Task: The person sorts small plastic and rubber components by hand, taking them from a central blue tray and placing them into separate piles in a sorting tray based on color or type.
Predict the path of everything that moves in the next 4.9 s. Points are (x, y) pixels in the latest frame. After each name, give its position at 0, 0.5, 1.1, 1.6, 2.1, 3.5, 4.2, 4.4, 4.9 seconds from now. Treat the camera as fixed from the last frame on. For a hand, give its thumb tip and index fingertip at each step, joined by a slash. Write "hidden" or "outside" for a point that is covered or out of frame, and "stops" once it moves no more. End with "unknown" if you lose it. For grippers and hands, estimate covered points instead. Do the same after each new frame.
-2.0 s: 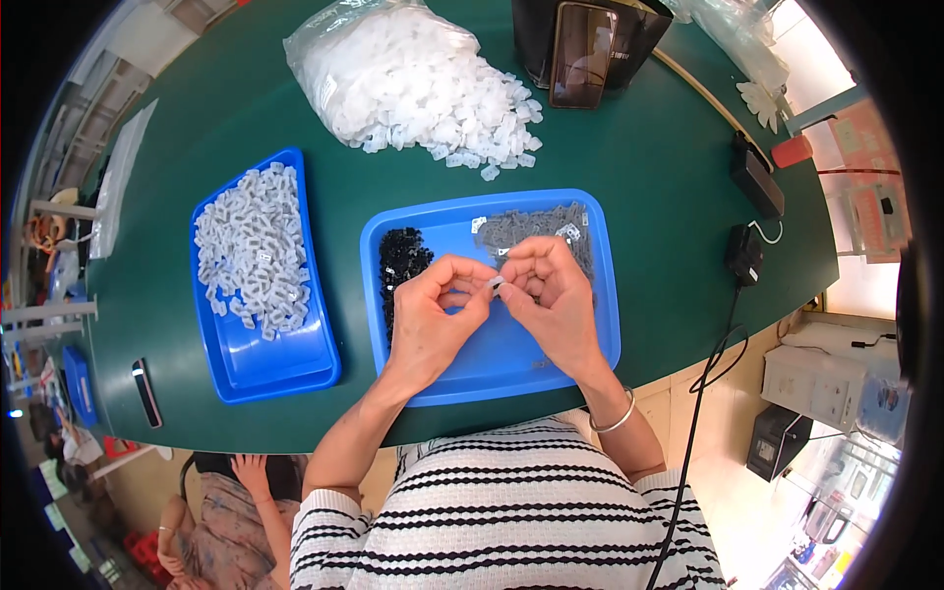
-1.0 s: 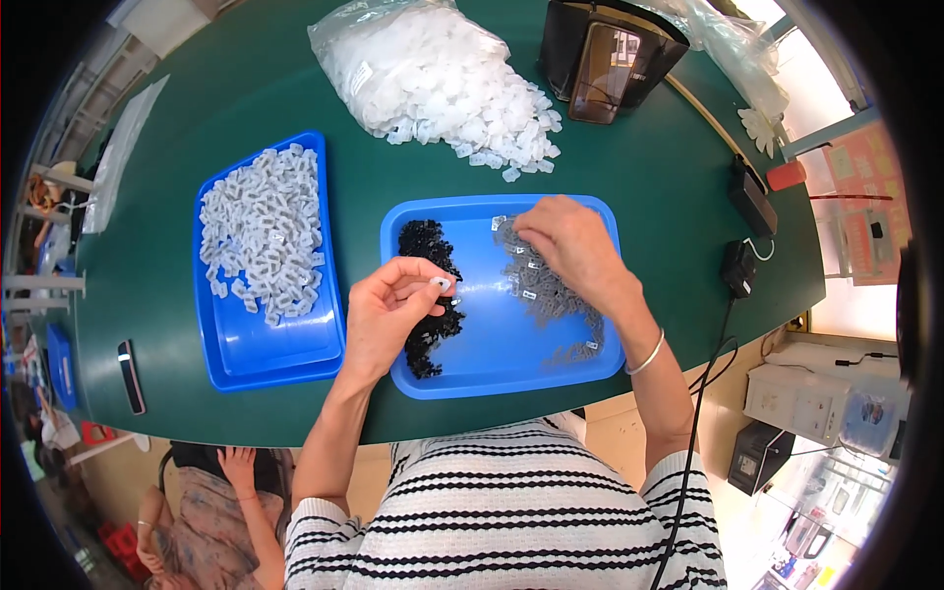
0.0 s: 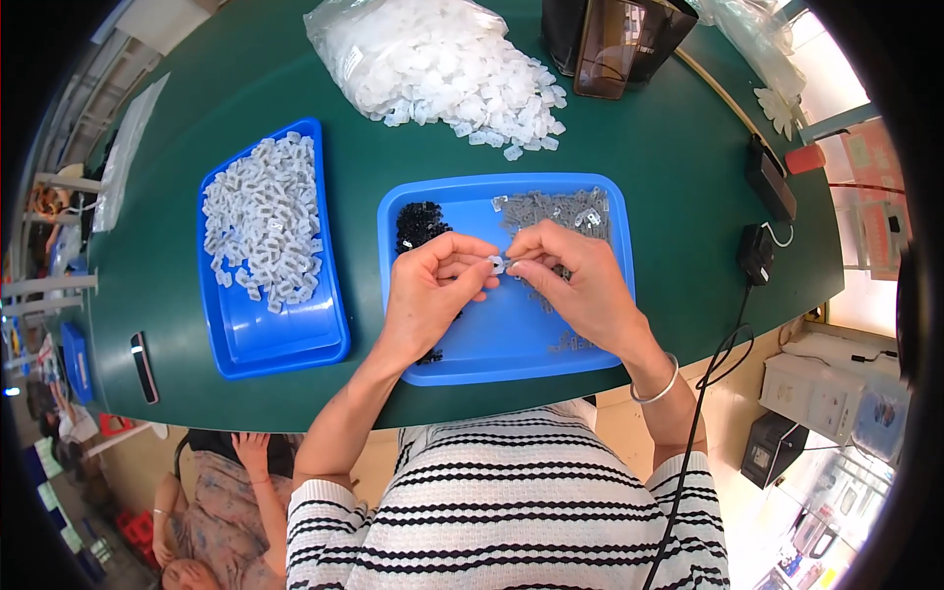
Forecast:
translucent white plastic housing: (497, 264) (503, 272) (483, 295) (249, 263) hidden hidden hidden hidden hidden
translucent white plastic housing: hidden hidden hidden hidden hidden (459, 268) (476, 269) (474, 272) (482, 285)
small gray metal plate: (509, 263) (507, 269) (484, 294) hidden hidden hidden hidden hidden hidden
left hand: (488, 265)/(492, 251) (495, 276)/(500, 261) (476, 291)/(487, 278) (254, 268)/(251, 258) (497, 155)/(498, 148) (454, 272)/(449, 261) (467, 283)/(463, 274) (466, 287)/(462, 278) (475, 292)/(471, 279)
right hand: (521, 267)/(520, 255) (518, 272)/(518, 246) (488, 296)/(484, 263) (511, 259)/(510, 252) (476, 313)/(472, 304) (485, 291)/(489, 287) (487, 277)/(492, 275) (485, 279)/(490, 277) (488, 292)/(500, 258)

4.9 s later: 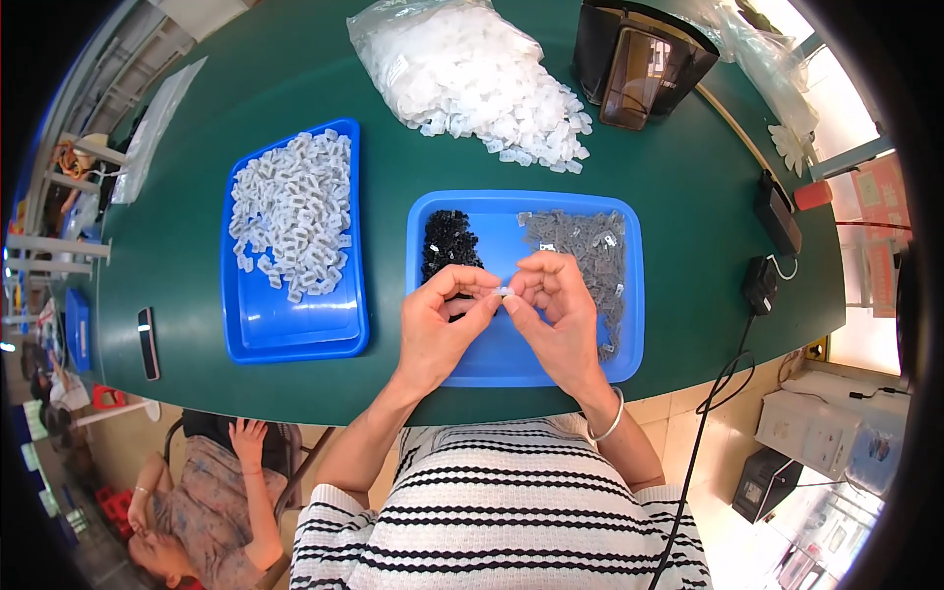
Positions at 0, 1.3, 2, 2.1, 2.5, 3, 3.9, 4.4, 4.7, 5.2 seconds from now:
translucent white plastic housing: (501, 292) (472, 286) (515, 287) (519, 288) (512, 287) (525, 283) (524, 299) (506, 329) (298, 263) hidden
small gray metal plate: hidden hidden (532, 285) (530, 290) (522, 290) (535, 285) (525, 298) (506, 329) hidden hidden
small black insert: (503, 292) (473, 286) hidden hidden hidden hidden hidden hidden hidden hidden
left hand: (494, 298)/(492, 286) (470, 294)/(476, 285) (503, 288)/(510, 271) (506, 289)/(512, 273) (500, 289)/(502, 276) (511, 286)/(516, 274) (513, 307)/(516, 290) (496, 333)/(503, 319) (294, 270)/(294, 261) (390, 209)/(393, 197)
right hand: (507, 299)/(521, 268) (544, 257)/(543, 253) (541, 291)/(540, 283) (539, 297)/(535, 288) (533, 297)/(531, 288) (548, 287)/(542, 285) (530, 300)/(535, 302) (508, 333)/(515, 332) (530, 284)/(528, 278) (493, 321)/(491, 315)

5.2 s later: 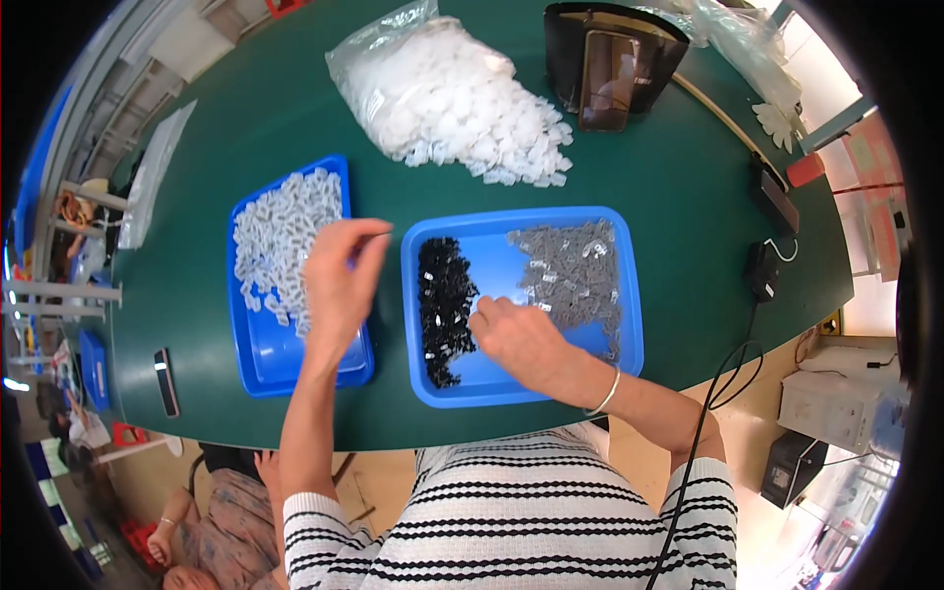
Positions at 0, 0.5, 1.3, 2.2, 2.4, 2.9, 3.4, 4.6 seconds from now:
translucent white plastic housing: hidden hidden (515, 291) (525, 283) (526, 281) (529, 285) (523, 298) (497, 304)
small black insert: hidden hidden (527, 289) (531, 282) (531, 280) (529, 287) (525, 298) (499, 305)
left hand: (380, 241)/(382, 229) (497, 187)/(496, 177) (511, 289)/(522, 278) (516, 282)/(525, 282) (515, 283)/(523, 281) (520, 289)/(525, 287) (520, 306)/(524, 296) (491, 309)/(498, 300)
right hand: (492, 338)/(490, 333) (529, 322)/(534, 321) (534, 296)/(527, 286) (535, 288)/(542, 287) (534, 288)/(543, 285) (537, 296)/(543, 290) (529, 301)/(539, 275) (541, 250)/(536, 241)

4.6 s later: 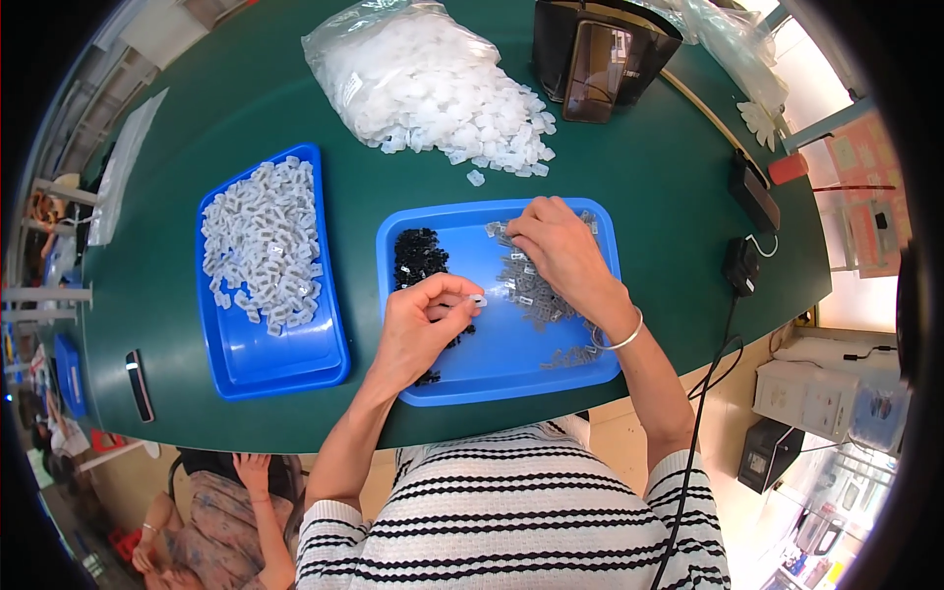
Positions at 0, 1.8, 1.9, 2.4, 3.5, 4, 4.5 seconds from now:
translucent white plastic housing: (478, 299) (507, 298) (508, 301) (493, 322) hidden hidden hidden
translucent white plastic housing: (476, 177) (476, 177) (476, 177) (476, 177) (471, 178) (470, 257) (489, 300)
small gray metal plate: hidden (510, 297) (510, 301) (493, 322) hidden hidden hidden
small black insert: hidden hidden hidden hidden hidden (532, 283) (516, 301)
left hand: (471, 305)/(478, 295) (496, 301)/(499, 286) (499, 306)/(504, 291) (486, 323)/(491, 309) (462, 187)/(471, 173) (471, 260)/(463, 250) (481, 310)/(478, 286)
right hand: (522, 243)/(518, 234) (515, 300)/(519, 300) (517, 304)/(518, 301) (500, 322)/(509, 323) (483, 340)/(479, 331) (540, 284)/(535, 274) (525, 296)/(516, 291)

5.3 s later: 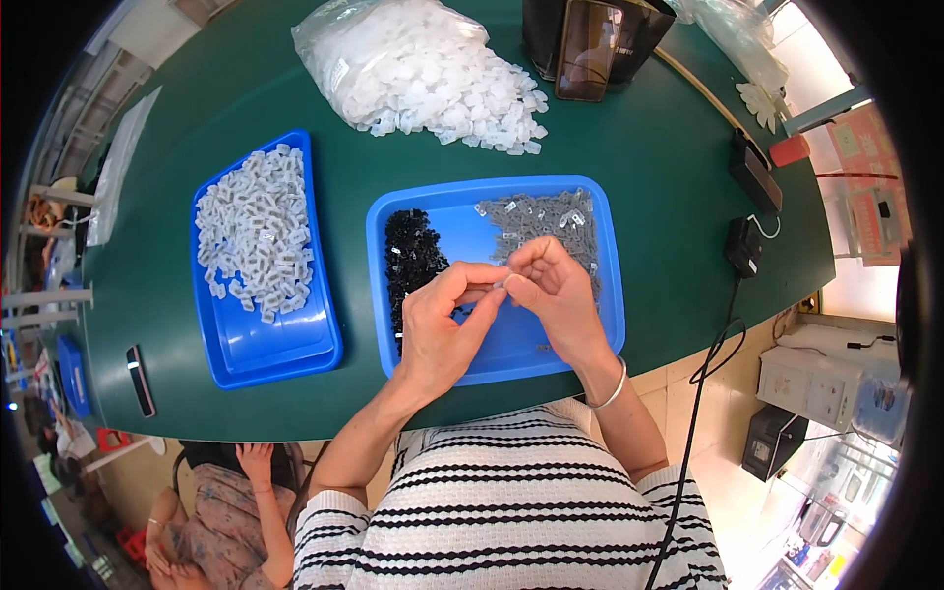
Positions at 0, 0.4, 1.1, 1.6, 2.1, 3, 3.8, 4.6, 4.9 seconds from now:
translucent white plastic housing: (501, 283) (496, 282) (498, 297) (461, 283) (462, 283) (520, 263) (518, 276) (290, 277) (272, 301)
small gray metal plate: hidden hidden hidden hidden hidden (537, 265) (519, 275) hidden hidden
left hand: (499, 293)/(499, 274) (489, 291)/(491, 280) (490, 306)/(494, 287) (454, 290)/(458, 277) (456, 284)/(460, 274) (510, 270)/(511, 249) (508, 284)/(512, 267) (281, 286)/(276, 273) (270, 308)/(263, 296)
right hand: (516, 274)/(518, 271) (506, 289)/(505, 276) (507, 307)/(508, 296) (517, 253)/(513, 248) (515, 259)/(514, 254) (545, 267)/(543, 263) (526, 278)/(528, 277) (502, 291)/(501, 287) (488, 322)/(484, 315)

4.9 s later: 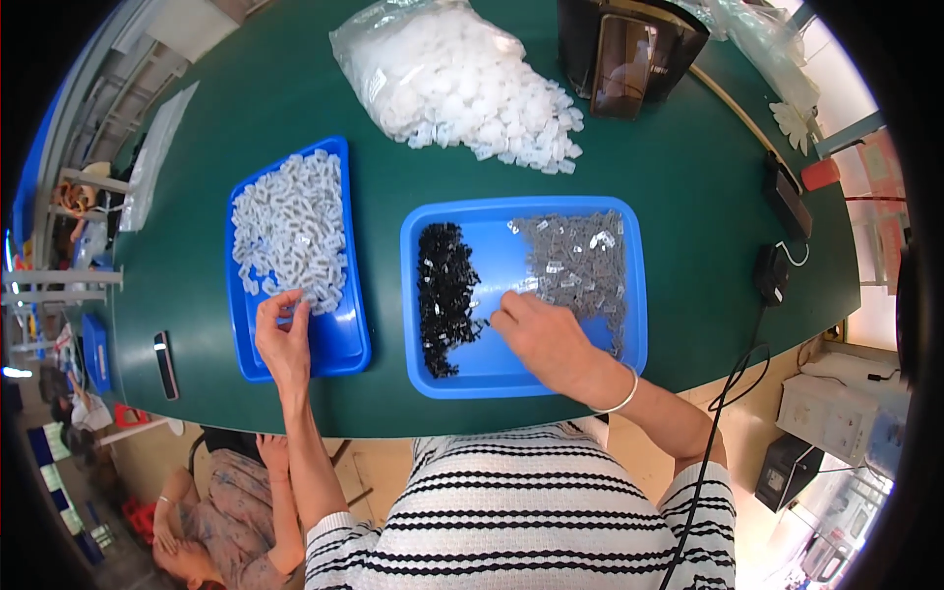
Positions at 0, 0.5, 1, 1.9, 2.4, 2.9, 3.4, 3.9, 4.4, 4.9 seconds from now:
translucent white plastic housing: hidden hidden (453, 180) (544, 284) (542, 297) (536, 307) (539, 305) (544, 314) (534, 318) (530, 327)
small black insert: hidden hidden hidden (551, 290) (547, 300) (542, 310) (540, 306) (544, 314) (534, 318) (530, 327)
left hand: (303, 305)/(296, 294) (477, 163)/(476, 149) (455, 190)/(448, 181) (542, 296)/(543, 272) (538, 308)/(538, 288) (530, 316)/(533, 298) (533, 310)/(536, 301) (533, 321)/(535, 308) (524, 326)/(531, 307) (519, 334)/(521, 321)
right hand: (516, 336)/(512, 329) (543, 328)/(545, 324) (572, 301)/(575, 299) (563, 295)/(568, 292) (557, 307)/(562, 304) (552, 313)/(564, 311) (545, 318)/(550, 290) (542, 324)/(548, 288) (536, 329)/(542, 293) (534, 338)/(538, 295)

